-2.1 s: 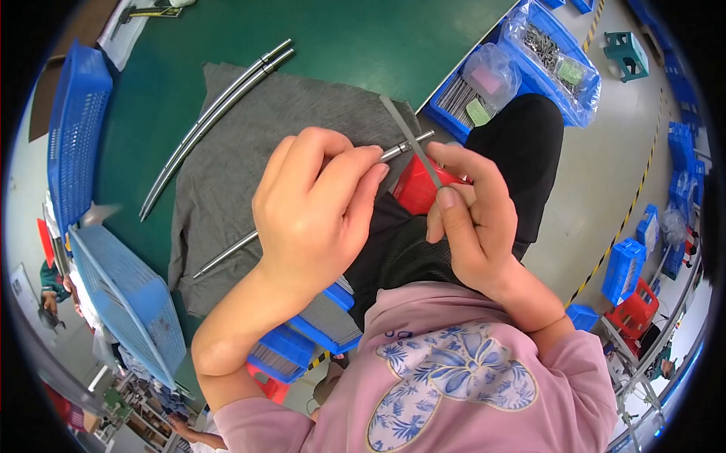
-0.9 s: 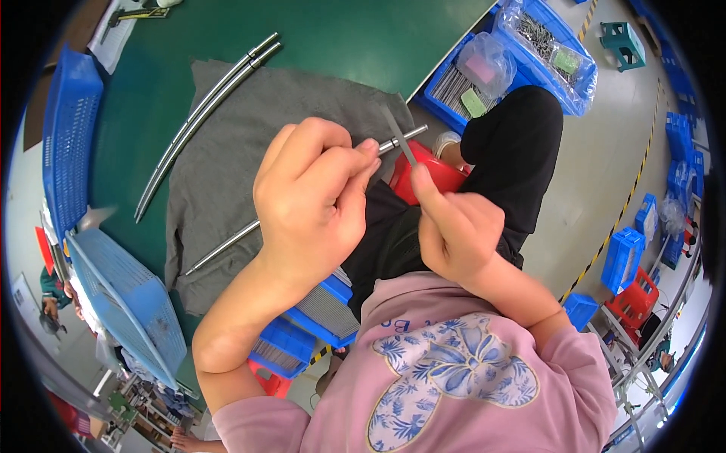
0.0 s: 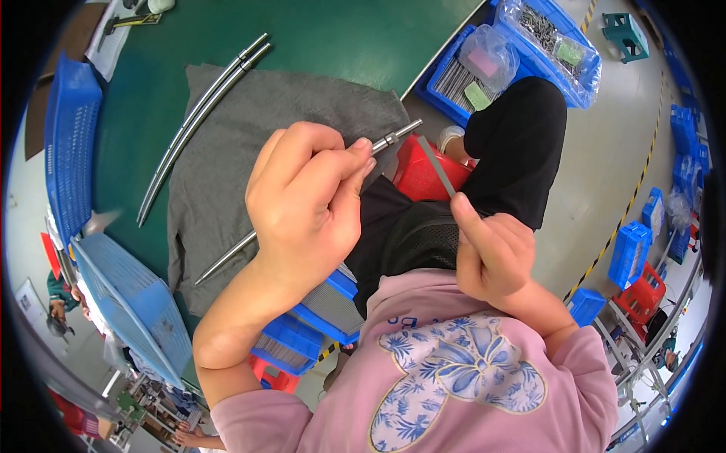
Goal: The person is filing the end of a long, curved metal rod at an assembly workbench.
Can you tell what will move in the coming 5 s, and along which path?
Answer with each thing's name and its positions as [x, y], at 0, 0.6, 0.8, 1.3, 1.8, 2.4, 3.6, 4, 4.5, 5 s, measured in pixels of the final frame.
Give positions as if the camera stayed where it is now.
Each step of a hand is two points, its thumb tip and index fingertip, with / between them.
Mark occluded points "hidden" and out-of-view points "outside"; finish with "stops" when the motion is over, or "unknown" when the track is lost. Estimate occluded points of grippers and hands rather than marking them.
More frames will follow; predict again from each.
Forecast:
flat metal file: [442, 177] [393, 135] [409, 152] [402, 139] [389, 121] [406, 139] [389, 121] [377, 110] stops
right hand: [469, 224]/[452, 193] [431, 193]/[408, 151] [441, 201]/[418, 163] [426, 187]/[410, 157] [420, 171]/[402, 139] [452, 200]/[422, 159] [425, 184]/[405, 153] [425, 168]/[391, 127] [431, 180]/[398, 135] [410, 172]/[390, 134]

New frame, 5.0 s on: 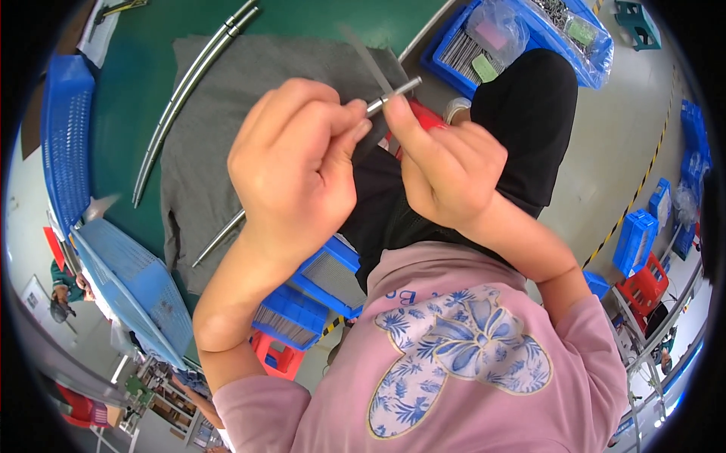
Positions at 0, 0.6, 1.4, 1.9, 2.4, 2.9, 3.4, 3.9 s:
flat metal file: [379, 77] [420, 149] [423, 134] [402, 110] [398, 110] [389, 93] [468, 149] [444, 150]
right hand: [413, 141]/[390, 99] [454, 186]/[434, 157] [457, 198]/[437, 152] [448, 175]/[412, 124] [442, 179]/[411, 126] [443, 163]/[405, 115] [489, 190]/[474, 159] [470, 197]/[452, 159]

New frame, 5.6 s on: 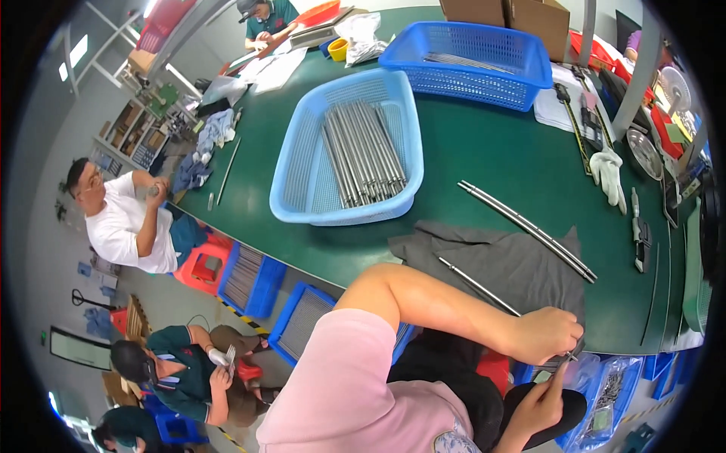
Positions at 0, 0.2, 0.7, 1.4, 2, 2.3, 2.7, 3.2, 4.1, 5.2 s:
long steel rod: [513, 311] [521, 309] [502, 304] [522, 314] [528, 314] stops
flat metal file: [550, 366] [556, 365] [553, 361] [548, 355] [553, 345] [564, 330] [542, 356] [541, 355] [558, 336] hidden
left hand: [554, 355]/[554, 349] [561, 354]/[560, 348] [546, 344]/[552, 342] [547, 337]/[556, 335] [546, 338]/[555, 337] [547, 333]/[556, 330] [550, 334]/[559, 333] [554, 333]/[560, 332] [546, 334]/[554, 333] [549, 326]/[557, 326]
right hand: [550, 380]/[566, 360] [552, 386]/[565, 367] [524, 385]/[545, 364] [521, 383]/[543, 362] [526, 372]/[548, 353] [536, 361]/[557, 337] [524, 369]/[544, 356] [524, 365]/[542, 349] [530, 375]/[554, 348] [531, 386]/[554, 373]

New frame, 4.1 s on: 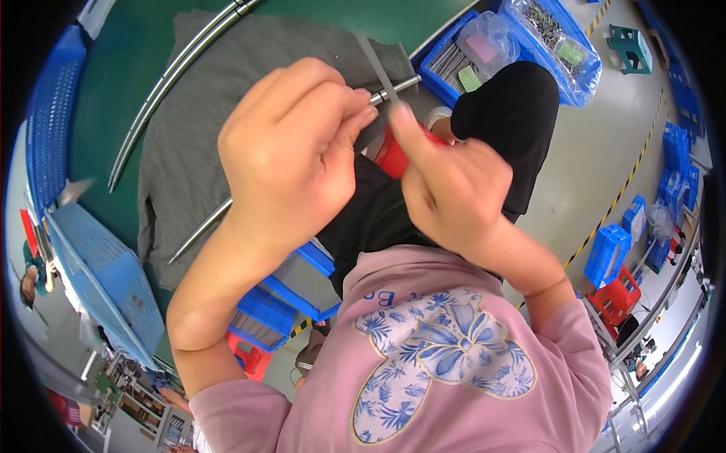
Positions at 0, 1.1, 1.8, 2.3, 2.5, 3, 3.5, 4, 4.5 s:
long steel rod: [289, 155] [288, 153] [272, 153] [274, 167] [276, 159] [279, 161] [279, 159] [63, 256] [239, 131]
flat metal file: [386, 84] hidden hidden hidden hidden hidden [429, 61] [391, 63] [434, 104]
gray cloth: [248, 129] [248, 129] [251, 126] [245, 128] [247, 126] [249, 133] [251, 131] [242, 147] [242, 147]
left hand: [356, 117]/[354, 111] [344, 108]/[347, 99] [314, 110]/[316, 99] [342, 120]/[345, 107] [342, 117]/[348, 104] [345, 123]/[355, 113] [337, 121]/[349, 112] unknown
right hand: [427, 154]/[397, 110] [450, 151]/[450, 119] [420, 92]/[411, 80] [369, 84]/[389, 86] [365, 84]/[377, 94] [384, 99]/[378, 95] [412, 75]/[400, 86] [367, 125]/[334, 117] [396, 101]/[405, 64]

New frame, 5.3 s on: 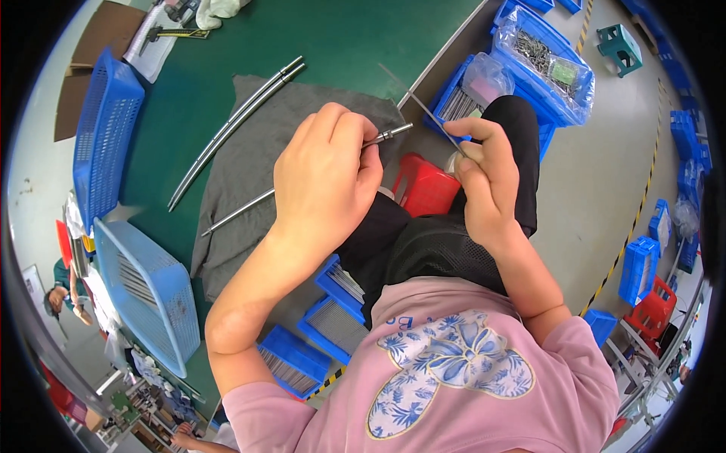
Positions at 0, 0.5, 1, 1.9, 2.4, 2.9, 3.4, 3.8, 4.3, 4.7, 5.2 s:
long steel rod: [306, 173] [311, 168] [314, 168] [315, 172] stops
flat metal file: [432, 118] [407, 129] [404, 127] [410, 146] [410, 149] [411, 157] [411, 156] [384, 106] [387, 109] [408, 155] [407, 158]
left hand: [361, 146]/[363, 138] [376, 136]/[374, 129] [379, 136]/[377, 129] [374, 144]/[371, 139] [368, 139]/[368, 133] [369, 141]/[369, 135] [373, 145]/[370, 141] [372, 143]/[369, 138] stops
right hand: [465, 158]/[450, 126] [432, 179]/[420, 138] [424, 187]/[405, 144] [439, 206]/[414, 165] [429, 203]/[406, 162] [430, 202]/[407, 168] [431, 205]/[408, 167] [425, 167]/[393, 126] [427, 174]/[396, 133] [429, 199]/[406, 170] [425, 198]/[404, 171]

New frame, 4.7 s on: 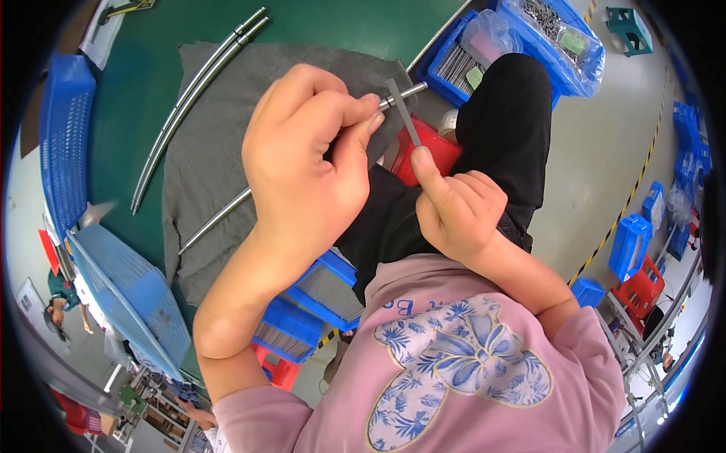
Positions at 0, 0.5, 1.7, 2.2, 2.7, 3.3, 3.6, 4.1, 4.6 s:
flat metal file: [410, 127] [408, 129] [397, 111] [389, 100] [430, 166] [436, 158] [415, 140] [384, 83] [375, 59]
left hand: [362, 110]/[357, 108] [363, 113]/[359, 109] [361, 122]/[357, 118] [362, 117]/[357, 113] [357, 122]/[356, 106] [367, 126]/[358, 115] [359, 116]/[361, 104] [364, 112]/[362, 101] [365, 113]/[366, 104]
right hand: [432, 178]/[408, 148] [427, 175]/[405, 147] [439, 175]/[409, 136] [433, 175]/[409, 133] [445, 205]/[437, 182] [451, 201]/[444, 176] [439, 187]/[422, 158] [424, 158]/[393, 121] [434, 141]/[390, 92]

